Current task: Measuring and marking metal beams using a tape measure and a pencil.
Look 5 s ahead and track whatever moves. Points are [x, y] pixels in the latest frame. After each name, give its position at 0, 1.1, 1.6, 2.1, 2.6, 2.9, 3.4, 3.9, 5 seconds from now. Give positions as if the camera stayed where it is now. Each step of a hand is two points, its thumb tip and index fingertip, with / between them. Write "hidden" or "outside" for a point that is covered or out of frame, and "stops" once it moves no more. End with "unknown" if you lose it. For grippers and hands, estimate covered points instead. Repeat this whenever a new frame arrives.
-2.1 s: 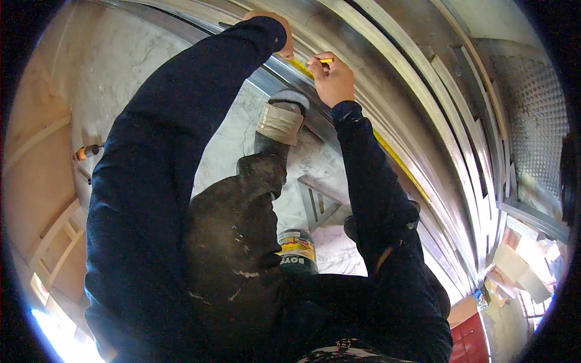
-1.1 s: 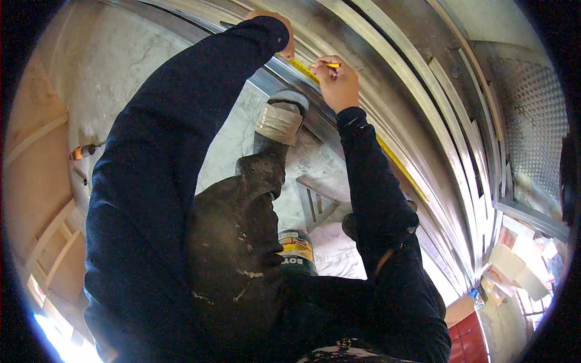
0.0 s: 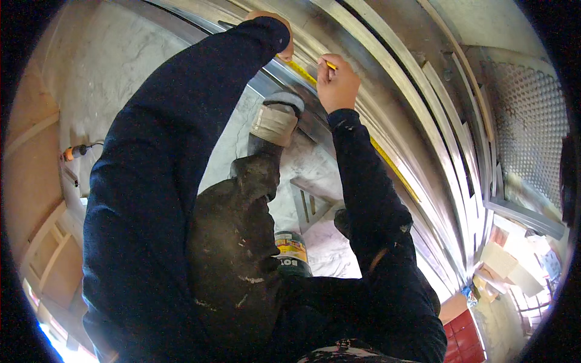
right hand: [317, 62]/[322, 61] [323, 71]/[324, 70] [317, 74]/[319, 73] [317, 73]/[317, 72] [313, 72]/[315, 71] [310, 69]/[313, 68] [312, 69]/[315, 67] [319, 68]/[321, 67] [323, 71]/[325, 71]

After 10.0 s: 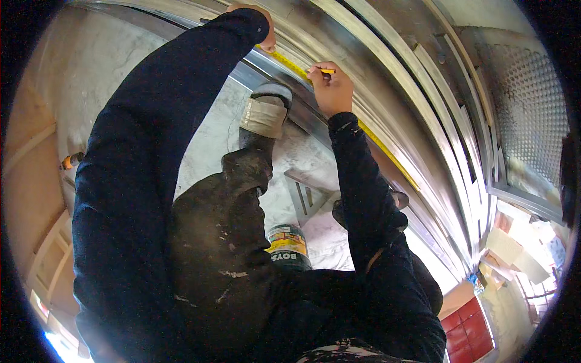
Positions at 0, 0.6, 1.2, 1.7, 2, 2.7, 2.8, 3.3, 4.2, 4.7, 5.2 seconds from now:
yellow pencil: [325, 71] [322, 69] [324, 71] [320, 72] [331, 74] [325, 74] [324, 74] [327, 75] [333, 75] [329, 77] [335, 76]

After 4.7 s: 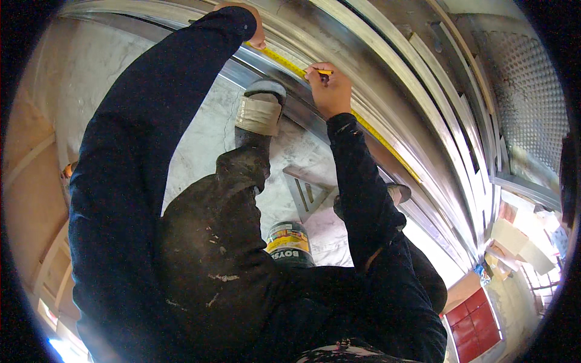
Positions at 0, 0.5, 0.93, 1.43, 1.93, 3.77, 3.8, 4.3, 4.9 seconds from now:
yellow pencil: [322, 72] [329, 70] [321, 72] [330, 70] [325, 75] [318, 68] [318, 68] [321, 74] [466, 108]
yellow tape measure: [285, 63] [289, 66] [285, 64] [290, 66] [287, 64] [262, 60] [261, 60] [262, 63] [319, 96]
left hand: [261, 47]/[246, 27] [260, 46]/[245, 26] [260, 45]/[243, 28] [261, 47]/[245, 26] [259, 47]/[241, 26] [236, 40]/[230, 22] [236, 40]/[230, 22] [227, 40]/[218, 22] [250, 50]/[237, 28]
right hand: [310, 71]/[311, 70] [314, 67]/[316, 66] [311, 71]/[311, 71] [316, 66]/[320, 65] [315, 74]/[316, 72] [310, 69]/[311, 67] [311, 68]/[311, 67] [310, 72]/[310, 70] [466, 102]/[465, 96]

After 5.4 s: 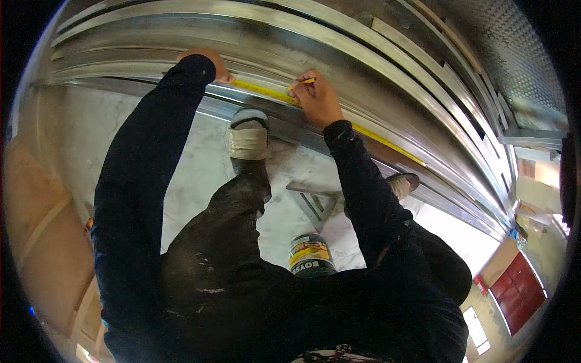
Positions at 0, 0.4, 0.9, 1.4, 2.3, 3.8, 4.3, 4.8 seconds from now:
yellow pencil: [306, 82] [294, 82] [293, 84] [294, 83] [297, 86] stops

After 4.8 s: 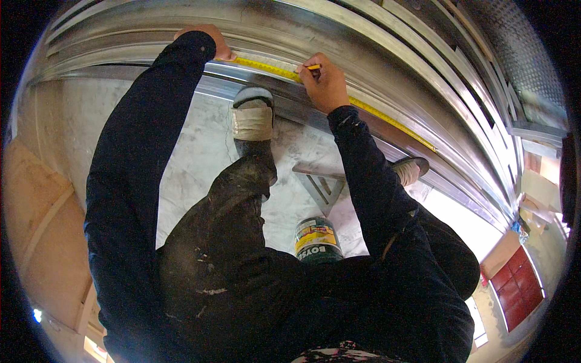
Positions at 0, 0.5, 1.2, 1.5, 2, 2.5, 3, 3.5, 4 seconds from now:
yellow pencil: [310, 68] [311, 65] [317, 70] [316, 70] [315, 68] [318, 67] [314, 71] [327, 68] [320, 73]
right hand: [301, 69]/[308, 68] [301, 65]/[309, 63] [307, 71]/[313, 71] [305, 71]/[312, 70] [303, 71]/[311, 69] [305, 65]/[313, 64] [304, 72]/[312, 71] [314, 65]/[322, 64] [309, 74]/[317, 72]

